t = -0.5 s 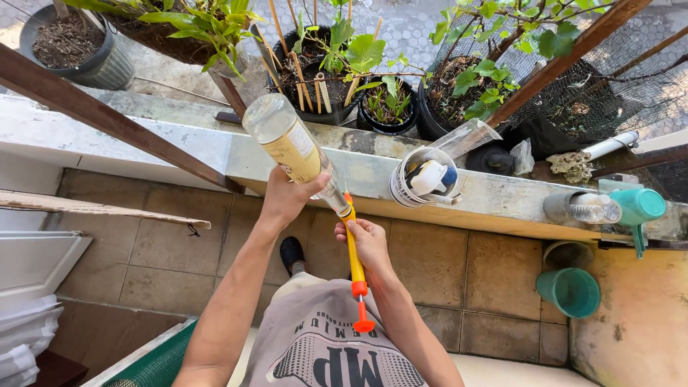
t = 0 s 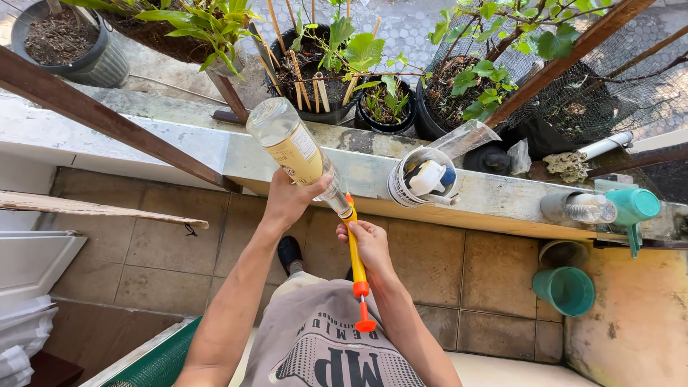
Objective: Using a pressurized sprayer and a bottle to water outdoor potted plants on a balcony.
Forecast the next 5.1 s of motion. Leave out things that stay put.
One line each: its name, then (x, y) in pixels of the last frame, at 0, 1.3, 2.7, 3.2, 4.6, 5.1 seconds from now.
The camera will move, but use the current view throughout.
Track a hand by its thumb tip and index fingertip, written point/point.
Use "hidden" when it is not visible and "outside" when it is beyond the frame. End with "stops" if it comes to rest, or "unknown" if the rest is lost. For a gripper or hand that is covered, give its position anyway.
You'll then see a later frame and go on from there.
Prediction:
clear bottle with yellow label: (295, 152) (287, 179) (276, 179) (270, 158) (255, 131) (248, 130)
yellow and orange pump sprayer: (357, 261) (351, 280) (348, 280) (351, 256) (336, 224) (327, 223)
left hand: (328, 178)/(325, 169) (326, 212)/(322, 194) (315, 205)/(309, 196) (308, 183)/(306, 176) (288, 151)/(286, 139) (279, 149)/(279, 139)
right hand: (351, 222)/(342, 224) (354, 196)/(347, 198) (344, 233)/(330, 243) (344, 211)/(332, 221) (330, 189)/(322, 197) (323, 187)/(315, 195)

